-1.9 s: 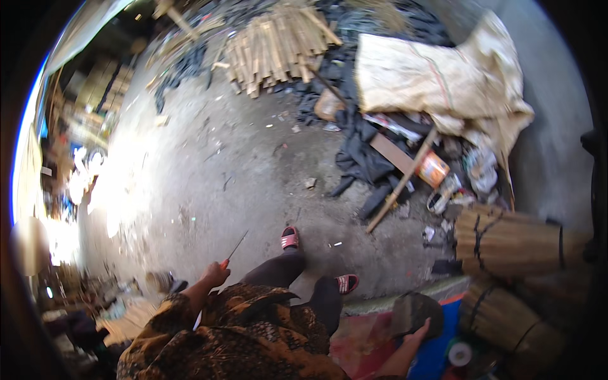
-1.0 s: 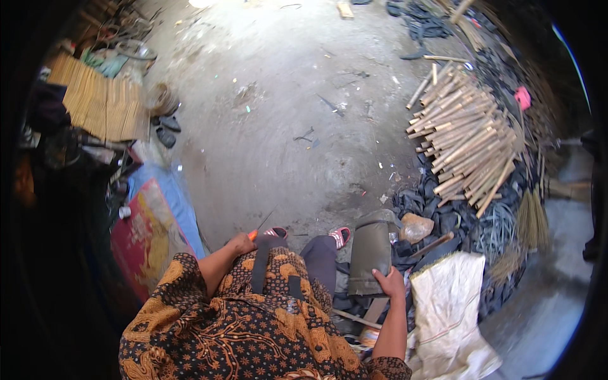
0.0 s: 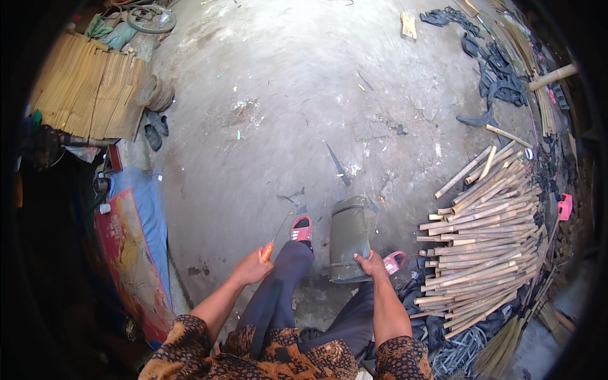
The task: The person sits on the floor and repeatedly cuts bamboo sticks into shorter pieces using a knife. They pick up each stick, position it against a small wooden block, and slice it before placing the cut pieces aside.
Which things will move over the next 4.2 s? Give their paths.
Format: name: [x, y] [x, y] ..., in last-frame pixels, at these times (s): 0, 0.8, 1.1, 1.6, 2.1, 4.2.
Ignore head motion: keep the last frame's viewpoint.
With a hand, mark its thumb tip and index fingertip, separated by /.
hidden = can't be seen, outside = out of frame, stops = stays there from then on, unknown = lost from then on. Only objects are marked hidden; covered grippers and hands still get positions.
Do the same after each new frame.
large knife with orange handle: [277, 233] [319, 181] [314, 163] [343, 167] [396, 199] [414, 185]
dark rolled rubber seat: [351, 239] [347, 247] [339, 267] [349, 272] stops
left hand: [270, 262]/[267, 259] [326, 210]/[323, 210] [324, 191]/[320, 193] [337, 187]/[338, 192] [369, 213]/[381, 212] [277, 217]/[278, 228]
right hand: [354, 256]/[361, 254] [349, 234]/[353, 222] [336, 257]/[337, 243] [334, 200]/[334, 203] [376, 213]/[370, 220] [415, 201]/[423, 198]

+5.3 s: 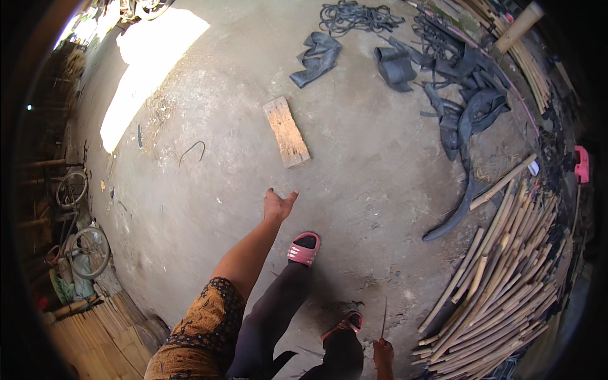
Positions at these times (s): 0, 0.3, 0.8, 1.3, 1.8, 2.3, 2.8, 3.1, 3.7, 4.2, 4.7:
large knife with orange handle: [384, 323] [371, 339] [361, 338] [375, 361] outside outside [425, 377] outside outside outside outside
flat wooden block: [286, 131] [286, 131] [285, 134] [312, 274] [330, 362] [364, 373] [399, 353] [406, 353] [404, 378] stops
slender bamboo stick: hidden hidden hidden hidden hidden hidden hidden [450, 372] [450, 372] outside outside
left hand: [296, 193]/[268, 190] [300, 162]/[268, 162] [294, 155]/[273, 156] [287, 282]/[287, 282] [320, 373]/[313, 361] outside/[348, 379] [404, 371]/[387, 364] [414, 365]/[406, 357] [423, 370]/[426, 361] outside outside
right hand: [375, 343]/[381, 344] [361, 354]/[369, 356] [349, 352]/[359, 355] [363, 378]/[367, 377] outside outside outside outside outside outside outside

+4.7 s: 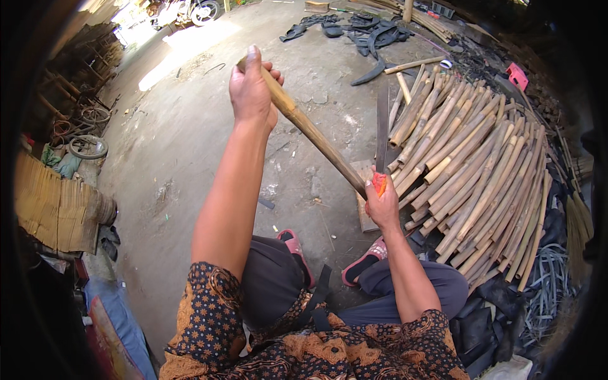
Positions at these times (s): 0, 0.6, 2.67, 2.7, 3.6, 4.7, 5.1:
large knife with orange handle: [381, 142] [359, 161] [360, 125] [363, 121] [356, 144] [324, 154] [330, 152]
slender bamboo stick: [309, 130] [311, 139] [335, 162] [336, 163] [343, 166] stops
left hand: [253, 48]/[258, 59] [244, 89]/[258, 101] [268, 112]/[309, 143] [268, 112]/[310, 143] [251, 117]/[291, 143] [240, 126]/[287, 145] [235, 130]/[283, 144]
right hand: [370, 180]/[373, 176] [351, 204]/[358, 204] [347, 200]/[356, 199] [348, 202]/[357, 201] [351, 207]/[357, 208] [332, 203]/[340, 203] [328, 202]/[338, 201]

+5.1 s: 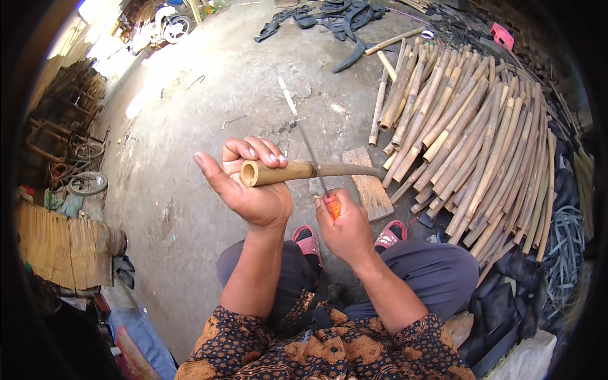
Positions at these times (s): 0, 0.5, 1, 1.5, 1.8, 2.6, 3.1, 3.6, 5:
large knife with orange handle: [309, 152] [374, 181] [378, 197] [377, 193] [370, 170] [513, 153] [504, 156] [491, 172] [341, 147]
slender bamboo stick: [312, 170] [302, 165] [314, 208] [212, 268] [209, 272] [198, 257] stops
thick bamboo stick: hidden hidden hidden hidden hidden [432, 107] [446, 95] [460, 113] [280, 149]
left hand: [196, 156]/[247, 159] [239, 135]/[259, 145] [277, 255]/[276, 249] [249, 293]/[250, 300] [248, 304]/[244, 309] [402, 159]/[396, 166] [435, 152]/[422, 145] [436, 172]/[425, 162] [195, 107]/[208, 106]
right hand: [315, 206]/[326, 202] [365, 208]/[365, 216] [375, 219]/[375, 225] [377, 219]/[378, 226] [373, 197]/[372, 202] [506, 169]/[497, 170] [496, 178]/[492, 180] [486, 175]/[480, 176] [345, 200]/[352, 196]

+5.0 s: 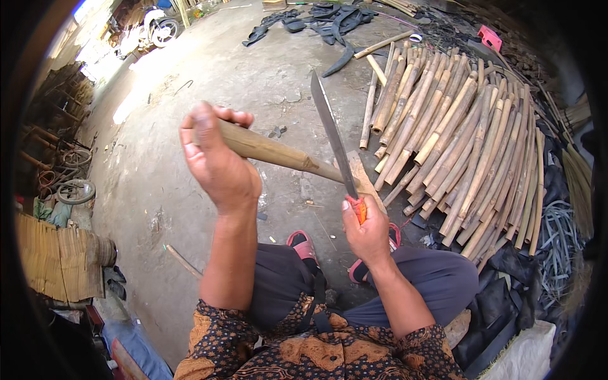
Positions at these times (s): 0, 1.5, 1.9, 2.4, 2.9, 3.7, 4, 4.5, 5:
large knife with orange handle: [339, 152] [348, 117] [346, 127] [346, 167] [312, 156] [327, 163] [327, 161] [303, 155] [313, 154]
thick bamboo stick: [280, 155] [314, 176] [322, 180] [319, 193] [308, 187] [309, 189] [312, 191] [313, 185] [314, 187]
left hand: [196, 110]/[208, 109] [273, 135]/[273, 135] [277, 134]/[277, 133] [260, 140]/[266, 145] [200, 166]/[236, 165] [186, 176]/[239, 183] [176, 185]/[238, 186] [181, 167]/[243, 175] [187, 172]/[245, 178]
right hand: [345, 205]/[351, 201] [345, 202]/[347, 202] [344, 202]/[349, 202] [343, 203]/[352, 205] [325, 204]/[332, 204] [328, 208]/[336, 210] [332, 206]/[341, 208] [325, 206]/[333, 206] [325, 209]/[334, 209]

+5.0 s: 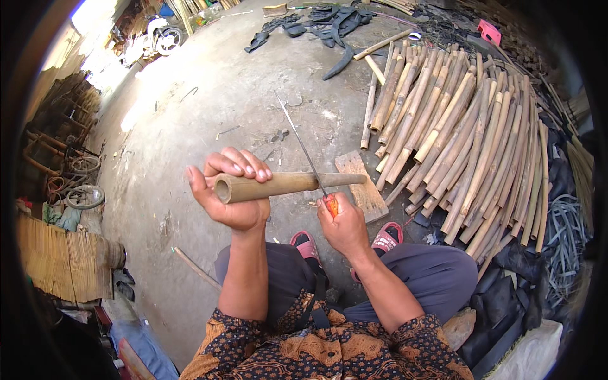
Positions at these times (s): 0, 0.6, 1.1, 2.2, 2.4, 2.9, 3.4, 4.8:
large knife with orange handle: [306, 155] [328, 157] [372, 204] [368, 190] [373, 167] [380, 166] [373, 178] [350, 156]
thick bamboo stick: [295, 182] [302, 173] [259, 132] [199, 266] [204, 250] stops
yellowish bamboo stick: hidden hidden hidden hidden hidden [417, 112] [423, 111] [306, 161]
left hand: [183, 173]/[235, 177] [193, 142]/[246, 152] [316, 148]/[313, 145] [229, 279]/[228, 286] [238, 242]/[234, 242] [372, 166]/[364, 167] [394, 186]/[385, 175] [223, 113]/[228, 111]
right hand: [318, 208]/[329, 207] [336, 202]/[343, 203] [373, 226]/[380, 226] [373, 213]/[373, 218] [375, 196]/[375, 202] [382, 210]/[385, 214] [383, 219]/[391, 218] [355, 210]/[362, 206]

